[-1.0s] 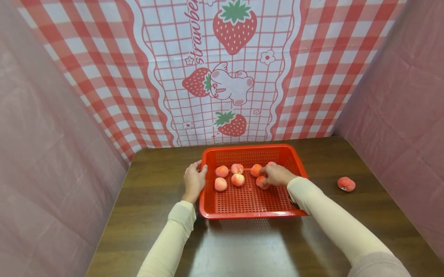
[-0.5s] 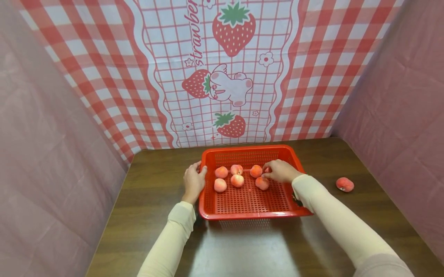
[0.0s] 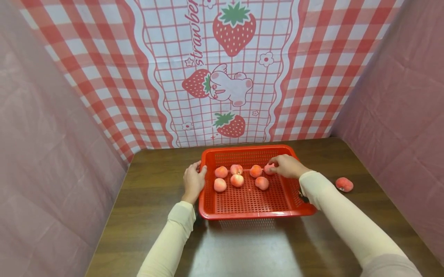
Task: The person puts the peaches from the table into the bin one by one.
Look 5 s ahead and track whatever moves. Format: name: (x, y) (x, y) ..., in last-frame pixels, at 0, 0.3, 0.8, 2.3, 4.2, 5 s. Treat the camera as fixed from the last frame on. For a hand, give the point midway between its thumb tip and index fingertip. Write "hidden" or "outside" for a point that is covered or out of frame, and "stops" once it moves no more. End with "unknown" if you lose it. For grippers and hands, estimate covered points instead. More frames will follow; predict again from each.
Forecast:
right hand: (271, 167) (274, 163) (283, 156) (330, 159) unknown

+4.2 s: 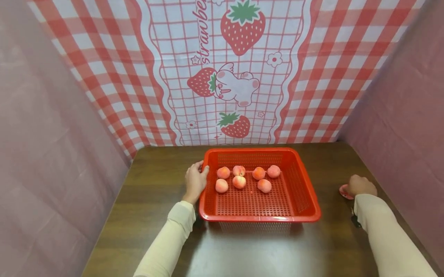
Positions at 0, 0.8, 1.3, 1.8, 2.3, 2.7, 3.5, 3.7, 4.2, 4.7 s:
pinkish-red peach: hidden (348, 192) (348, 192) (348, 188) (344, 181) (343, 175) (336, 167) (333, 166) (326, 164) (316, 159)

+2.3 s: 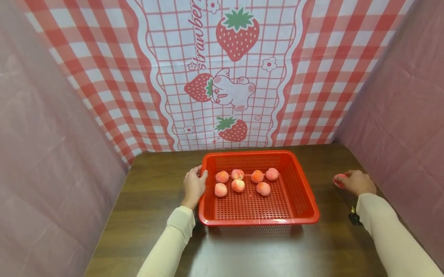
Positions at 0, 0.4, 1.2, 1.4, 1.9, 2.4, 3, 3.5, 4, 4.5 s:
pinkish-red peach: (341, 181) (339, 175) (332, 167) (330, 166) (322, 165) (312, 160) (296, 158) (283, 165) (277, 174) hidden
right hand: (343, 175) (342, 169) (334, 162) (332, 160) (323, 159) (313, 156) (297, 155) (283, 162) (278, 172) unknown

